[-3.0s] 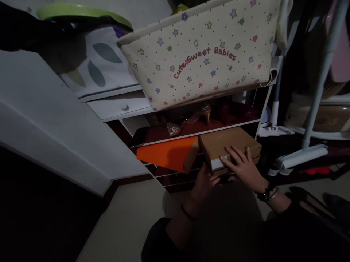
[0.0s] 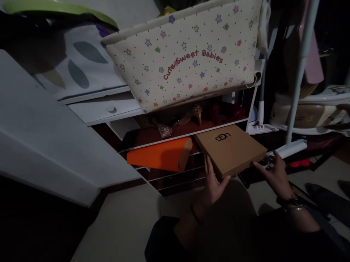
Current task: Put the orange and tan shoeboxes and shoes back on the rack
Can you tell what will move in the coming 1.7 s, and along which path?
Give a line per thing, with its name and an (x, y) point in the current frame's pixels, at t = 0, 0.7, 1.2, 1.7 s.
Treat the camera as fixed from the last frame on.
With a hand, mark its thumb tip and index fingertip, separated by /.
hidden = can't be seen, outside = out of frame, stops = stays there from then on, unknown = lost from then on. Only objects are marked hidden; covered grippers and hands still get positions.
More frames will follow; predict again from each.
tan UGG shoebox: (230, 149) (219, 144) stops
left hand: (229, 176)/(208, 156) (207, 154)/(198, 146) (205, 148)/(197, 142) (206, 148)/(197, 143)
right hand: (253, 163)/(268, 150) (241, 143)/(237, 138) (239, 141)/(234, 136) (239, 141)/(234, 136)

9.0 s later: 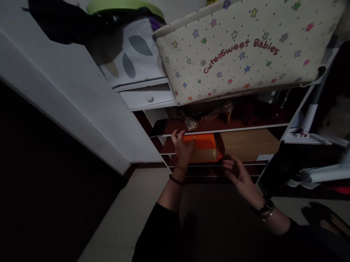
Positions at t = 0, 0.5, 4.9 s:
glittery gold high-heeled shoe: (188, 122) (186, 119) (194, 118)
dark red shoe: (252, 114) (252, 114) (240, 110)
dark red shoe: (275, 114) (275, 114) (259, 108)
left hand: (193, 137)/(185, 132) (186, 121)/(184, 120) (244, 121)/(233, 106)
right hand: (225, 169)/(229, 157) (245, 153)/(244, 147) (251, 115)/(258, 99)

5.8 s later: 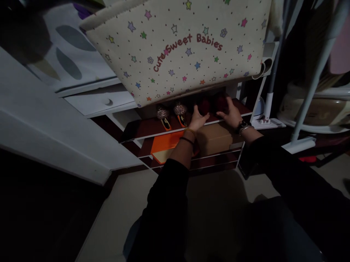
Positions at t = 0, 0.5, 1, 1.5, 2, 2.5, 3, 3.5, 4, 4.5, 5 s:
left hand: (211, 113)/(201, 102) (209, 114)/(200, 104) (212, 117)/(195, 107) (208, 154)/(203, 139) (214, 174)/(210, 166) (191, 184)/(174, 131) (192, 204)/(182, 140) (198, 183)/(194, 166) (215, 192)/(212, 191) (220, 199)/(217, 191) (212, 164)/(207, 160)
right hand: (215, 113)/(222, 96) (216, 112)/(222, 95) (215, 113)/(223, 98) (225, 139)/(228, 126) (210, 169)/(212, 165) (206, 169)/(212, 121) (217, 188)/(224, 129) (212, 171)/(211, 146) (204, 184)/(213, 190) (212, 185)/(213, 189) (217, 159)/(215, 159)

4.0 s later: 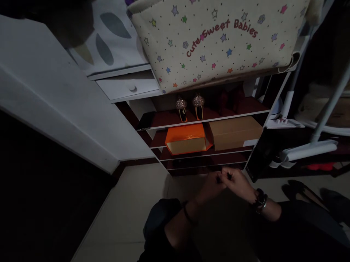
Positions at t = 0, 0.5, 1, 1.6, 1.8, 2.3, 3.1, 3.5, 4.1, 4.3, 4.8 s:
tan UGG shoebox: (234, 133) (234, 133) (234, 133) (232, 130) (233, 129) (234, 130) (240, 131) (240, 131) (232, 131) (227, 131) (221, 133)
orange shoebox: (186, 138) (186, 138) (186, 138) (180, 138) (176, 139) (175, 140) (171, 142) (168, 142) stops
left hand: (228, 184)/(225, 183) (231, 192)/(229, 185) (224, 158)/(218, 154) (200, 151)/(200, 151) (192, 153)/(192, 152) (193, 152)/(194, 150) (175, 157)/(177, 155) (169, 157)/(171, 154) stops
right hand: (219, 174)/(227, 181) (224, 179)/(223, 183) (231, 152)/(228, 153) (225, 148)/(224, 132) (223, 150)/(220, 135) (223, 148)/(217, 139) (230, 154)/(232, 139) (234, 149)/(239, 137) (229, 149)/(233, 138) (222, 155)/(219, 141) (232, 145)/(226, 132)

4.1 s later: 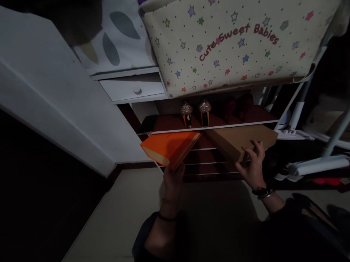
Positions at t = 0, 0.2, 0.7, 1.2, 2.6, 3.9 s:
tan UGG shoebox: (242, 141) (235, 141) (229, 142) (221, 141) stops
glittery gold high-heeled shoe: (186, 114) (186, 114) (186, 114) (186, 114) (186, 114) (176, 114)
dark red shoe: (230, 108) (230, 108) (230, 108) (230, 108) (234, 108) (254, 110)
dark red shoe: (245, 106) (245, 106) (245, 106) (245, 106) (263, 108) (270, 111)
left hand: (170, 163)/(173, 159) (170, 162)/(173, 158) (170, 163)/(173, 158) (170, 162)/(172, 158) (192, 172)/(193, 169) (184, 172)/(187, 169)
right hand: (235, 159)/(241, 147) (227, 165)/(225, 150) (237, 154)/(233, 141) (218, 155)/(207, 140) (238, 117)/(229, 103) (179, 119)/(176, 107)

